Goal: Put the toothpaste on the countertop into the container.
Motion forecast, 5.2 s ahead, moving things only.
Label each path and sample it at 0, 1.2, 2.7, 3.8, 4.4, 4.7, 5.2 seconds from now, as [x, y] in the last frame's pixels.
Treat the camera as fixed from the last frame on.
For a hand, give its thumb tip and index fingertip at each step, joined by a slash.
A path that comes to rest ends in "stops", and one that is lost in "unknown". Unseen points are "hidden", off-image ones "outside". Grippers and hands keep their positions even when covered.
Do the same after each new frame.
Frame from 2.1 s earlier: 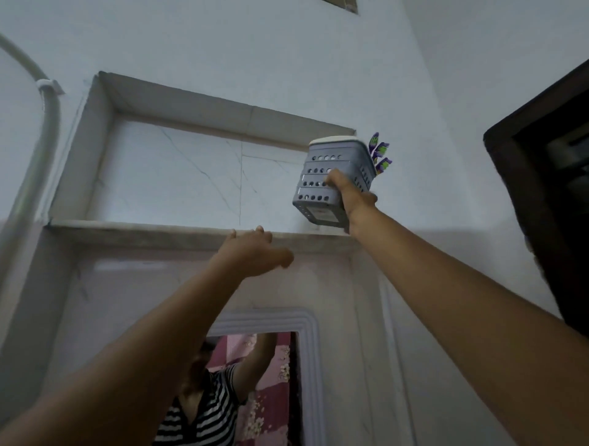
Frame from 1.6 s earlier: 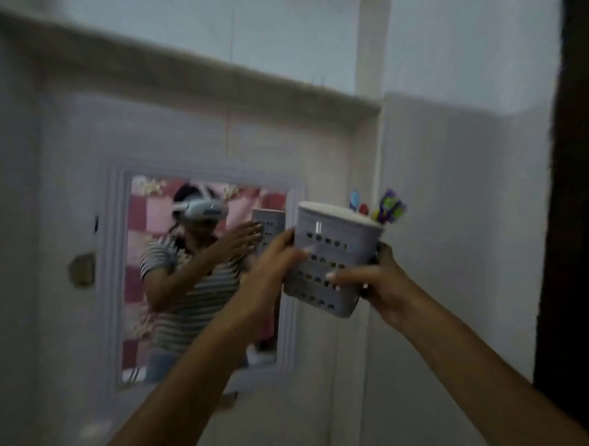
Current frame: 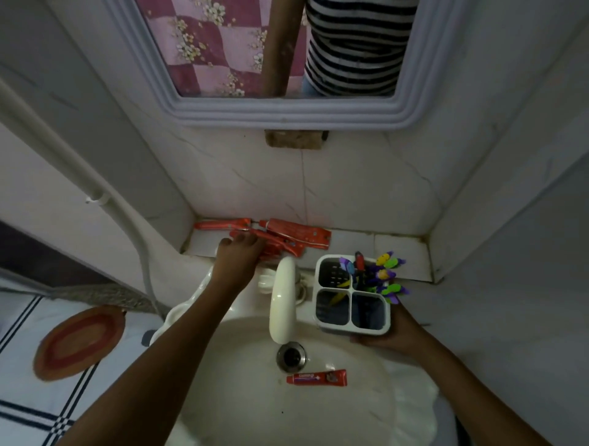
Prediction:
large red Closeup toothpaste tube: [297, 233] [297, 233] [297, 233] [296, 229] [291, 196] [339, 279] [332, 308]
left hand: [255, 259]/[258, 251] [338, 264]/[335, 245] [293, 223]/[297, 218] [310, 237]/[309, 232] [286, 180]/[291, 166] [337, 263]/[340, 261] [328, 289]/[321, 276]
right hand: [360, 343]/[351, 306] [352, 343]/[358, 292] [352, 340]/[357, 295] [347, 339]/[355, 296] [347, 342]/[357, 294] [345, 340]/[357, 286] [350, 346]/[358, 290]

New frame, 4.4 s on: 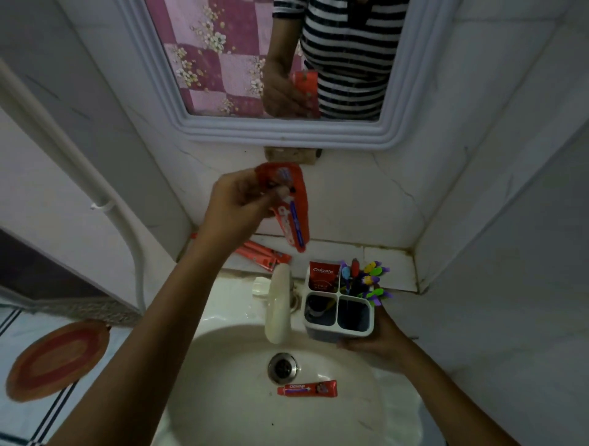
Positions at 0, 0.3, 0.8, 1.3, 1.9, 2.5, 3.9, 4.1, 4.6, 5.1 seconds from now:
large red Closeup toothpaste tube: [288, 204] [330, 280] [323, 310] [315, 307] [318, 296] [318, 296] [320, 306] [320, 307] [327, 308] [318, 305]
small red toothpaste tube: [308, 389] [308, 389] [308, 389] [308, 389] [320, 393] [314, 345] hidden hidden hidden hidden
slim red toothpaste tube: [267, 251] [267, 251] [267, 251] [267, 251] [267, 251] [267, 251] [267, 251] [268, 254] [268, 246] [314, 277]
left hand: [284, 190]/[289, 178] [328, 267]/[331, 265] [320, 294]/[313, 281] [356, 367]/[353, 362] [299, 398]/[307, 382] [338, 361]/[329, 348] [255, 224]/[262, 217] [241, 259]/[247, 255] [261, 254]/[257, 245] [319, 273]/[326, 269]
right hand: [337, 347]/[347, 302] [336, 343]/[347, 293] [340, 350]/[348, 297] [336, 356]/[337, 307] [341, 343]/[353, 295] [340, 343]/[348, 299] [329, 341]/[340, 303] [325, 343]/[341, 304] [336, 351]/[347, 308] [330, 349]/[348, 303]

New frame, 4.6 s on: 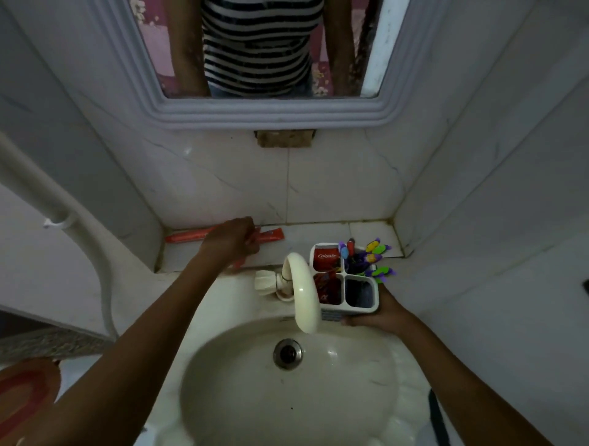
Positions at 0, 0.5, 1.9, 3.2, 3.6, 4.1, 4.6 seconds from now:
slim red toothpaste tube: [261, 237] [336, 261] [329, 285] [331, 289] [331, 291] hidden hidden
slim red toothpaste tube: [237, 264] hidden [306, 215] [356, 288] [356, 289] [357, 286] hidden
slim red toothpaste tube: [191, 235] [191, 235] [191, 235] [208, 232] [231, 244] [352, 229] [361, 264]
left hand: [256, 248]/[250, 238] [342, 257]/[346, 251] [298, 224]/[295, 205] [202, 234]/[204, 216] [239, 246]/[228, 244] [369, 239]/[367, 218] [370, 275]/[378, 260]
right hand: [348, 326]/[349, 284] [344, 325]/[349, 279] [343, 325]/[348, 277] [344, 326]/[348, 278] [344, 325]/[349, 276] [345, 326]/[351, 273] [346, 325]/[355, 268]

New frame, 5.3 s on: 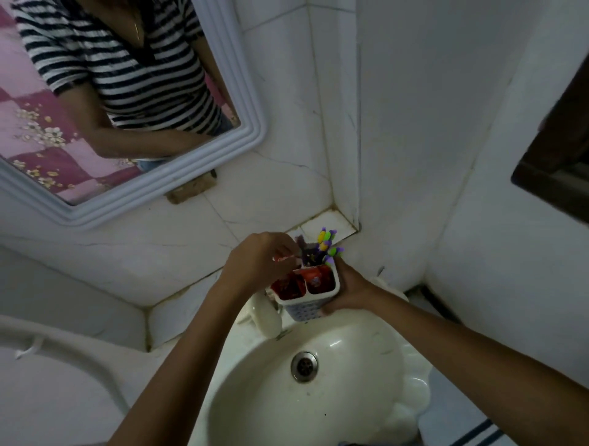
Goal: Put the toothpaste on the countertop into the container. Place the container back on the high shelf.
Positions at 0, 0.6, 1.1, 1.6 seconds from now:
gray perforated toothbrush container: [306, 285] [295, 54] hidden hidden
large red Closeup toothpaste tube: [288, 287] outside hidden hidden
left hand: [297, 258]/[299, 251] outside unknown
right hand: [323, 316]/[319, 263] [294, 68]/outside unknown

